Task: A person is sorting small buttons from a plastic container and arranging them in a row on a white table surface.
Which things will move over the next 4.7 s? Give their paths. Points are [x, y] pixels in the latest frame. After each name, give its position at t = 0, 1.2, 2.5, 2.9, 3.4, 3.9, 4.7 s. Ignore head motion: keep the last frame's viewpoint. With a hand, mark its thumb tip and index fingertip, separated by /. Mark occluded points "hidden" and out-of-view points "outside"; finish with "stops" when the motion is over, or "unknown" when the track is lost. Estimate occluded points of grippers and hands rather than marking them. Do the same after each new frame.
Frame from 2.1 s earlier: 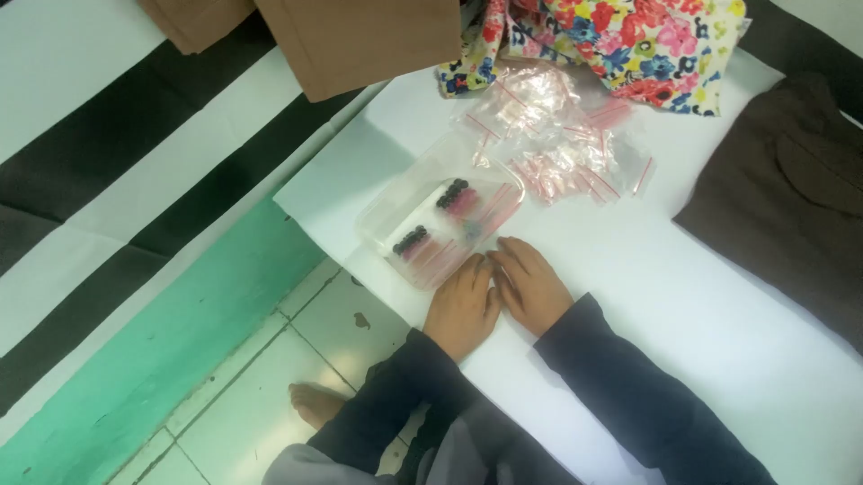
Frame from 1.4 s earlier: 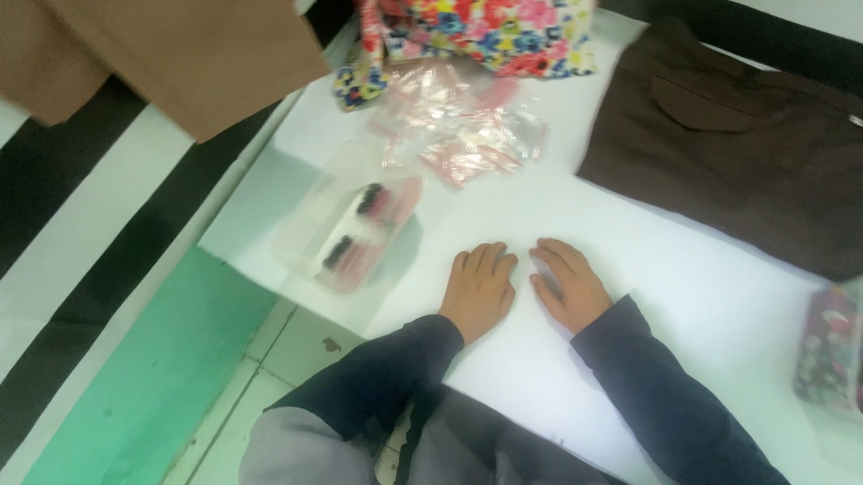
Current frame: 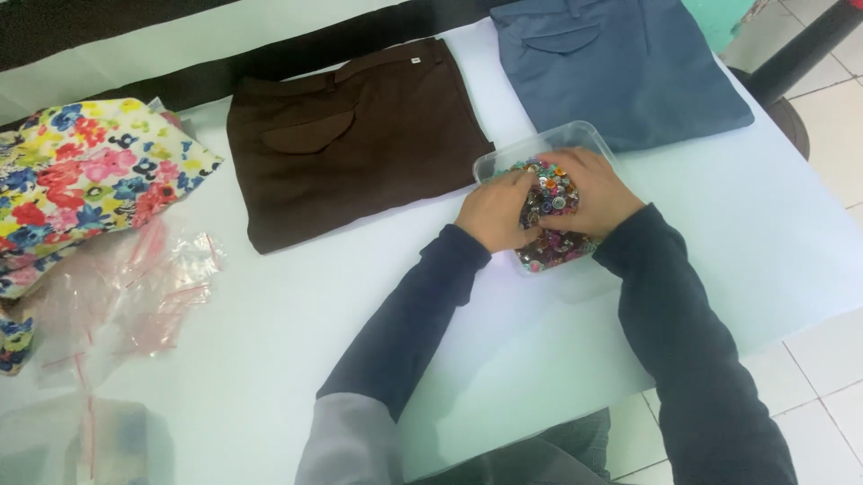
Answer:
left hand: [535, 232]/[533, 182] [525, 203]/[518, 193] [535, 230]/[532, 187] [533, 217]/[535, 165] [531, 222]/[530, 180] [530, 206]/[536, 186] [543, 225]/[534, 175]
right hand: [536, 224]/[539, 156] [540, 192]/[549, 183] [539, 200]/[539, 182] [542, 175]/[549, 167] [536, 194]/[538, 163] [547, 185]/[543, 177] [543, 216]/[535, 180]

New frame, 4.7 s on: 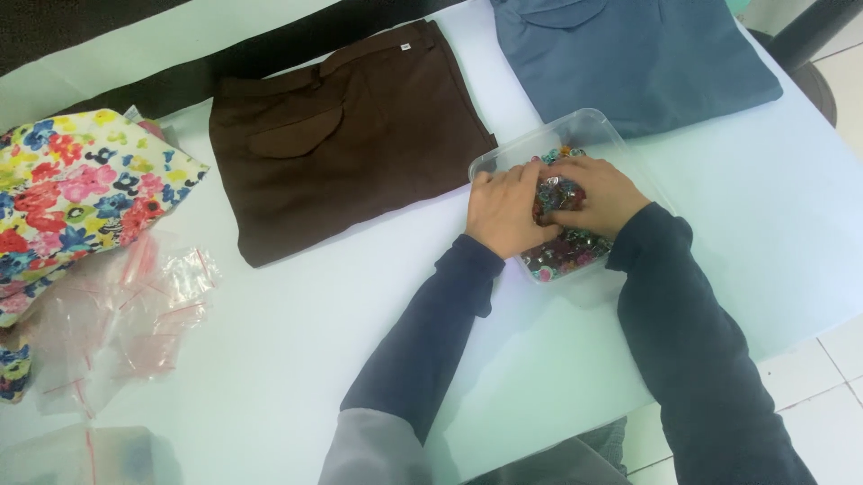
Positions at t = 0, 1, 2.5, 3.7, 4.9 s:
small clear silvery button: hidden hidden [510, 205] [402, 263] [395, 264]
left hand: [553, 226]/[542, 172] [539, 204]/[536, 186] [506, 205]/[508, 204] [404, 268]/[401, 265] [400, 271]/[394, 257]
right hand: [553, 216]/[543, 176] [569, 176]/[559, 163] [522, 202]/[511, 198] [407, 269]/[403, 259] [412, 279]/[403, 262]

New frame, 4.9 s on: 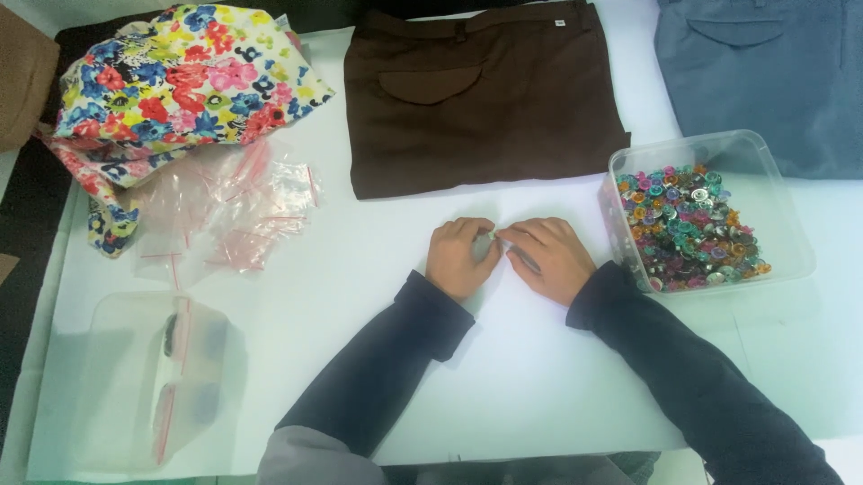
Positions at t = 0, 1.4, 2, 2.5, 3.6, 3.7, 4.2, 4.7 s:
left hand: [495, 244]/[492, 229] [521, 247]/[519, 229] [686, 217]/[677, 204] [654, 224]/[657, 183] [676, 206]/[692, 168] [677, 207]/[689, 167] [688, 200]/[694, 142] [684, 190]/[687, 157]
right hand: [506, 255]/[501, 236] [524, 252]/[519, 236] [681, 183]/[682, 162] [655, 208]/[667, 176] [716, 165]/[698, 163] [709, 167]/[693, 165] [703, 171]/[704, 165] [691, 173]/[711, 139]

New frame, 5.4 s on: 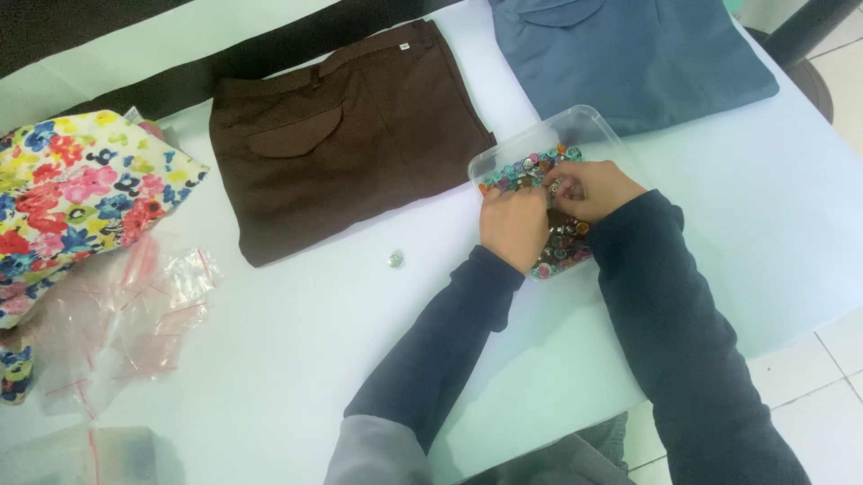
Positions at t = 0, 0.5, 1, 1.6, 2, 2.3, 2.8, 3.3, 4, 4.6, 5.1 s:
small clear silvery button: hidden hidden hidden [526, 164] [449, 243] [401, 275] [379, 263] stops
left hand: [534, 210]/[534, 212] [539, 206]/[539, 182] [534, 210]/[528, 200] [525, 175]/[519, 166] [449, 243]/[447, 246] [404, 280]/[404, 279] [372, 267]/[379, 263] [368, 266]/[373, 258] [387, 274]/[381, 265] stops
right hand: [554, 202]/[548, 181] [565, 166]/[558, 160] [545, 195]/[540, 184] [537, 172]/[532, 162] [455, 246]/[446, 245] [406, 282]/[400, 279] [393, 269]/[391, 250] [400, 268]/[396, 255] [405, 269]/[402, 261] stops

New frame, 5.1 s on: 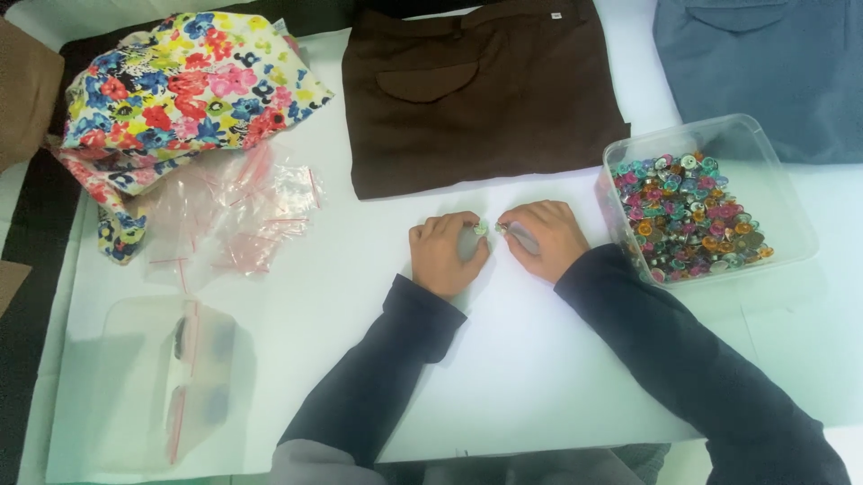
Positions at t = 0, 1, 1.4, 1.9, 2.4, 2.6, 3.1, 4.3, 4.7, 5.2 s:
left hand: [483, 241]/[477, 226] [621, 262]/[615, 224] [660, 227]/[676, 178] [648, 216]/[653, 183] [649, 208]/[650, 200] [657, 199]/[656, 193] [669, 204]/[666, 185] [701, 189]/[685, 165] [697, 195]/[688, 148] [699, 190]/[691, 169]
right hand: [505, 235]/[501, 223] [712, 209]/[715, 199] [686, 186]/[687, 155] [656, 205]/[666, 169] [659, 200]/[668, 178] [676, 181]/[678, 169] [725, 159]/[699, 164] [709, 160]/[716, 146] [715, 156]/[725, 147] [700, 167]/[703, 164]

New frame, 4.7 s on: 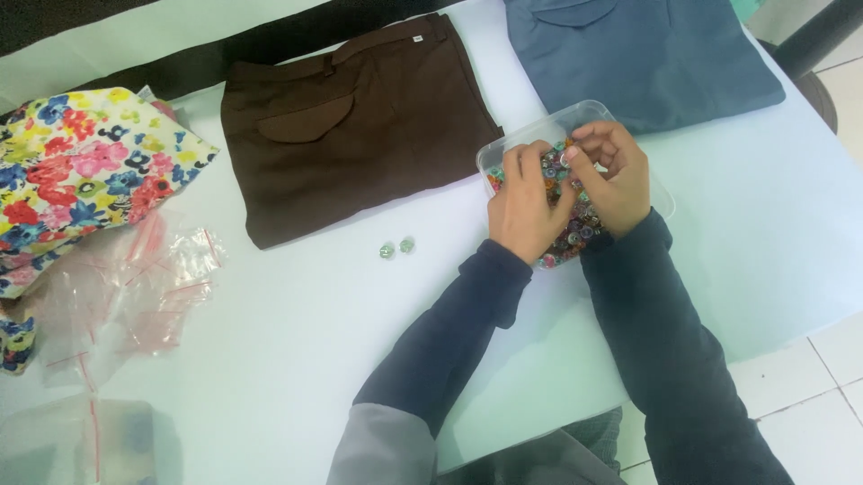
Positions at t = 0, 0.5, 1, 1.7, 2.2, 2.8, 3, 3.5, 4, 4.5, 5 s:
small clear silvery button: [566, 158] [552, 167] [496, 208] [356, 278] [341, 267] [344, 264] [346, 263] [357, 257] [369, 252] stops
left hand: [565, 184]/[545, 144] [560, 181]/[547, 164] [503, 212]/[494, 208] [359, 278]/[357, 277] [336, 270]/[341, 266] [340, 264]/[340, 261] [343, 264]/[339, 260] [369, 253]/[367, 248] [371, 258]/[368, 253] [374, 263]/[368, 256] [373, 263]/[366, 245]
right hand: [571, 146]/[578, 135] [560, 158]/[562, 155] [496, 208]/[495, 202] [362, 275]/[354, 274] [369, 258]/[360, 243] [381, 257]/[373, 240] [390, 257]/[385, 239] [398, 258]/[395, 233] [396, 255]/[394, 243] [394, 254]/[392, 241] [408, 248]/[401, 232]

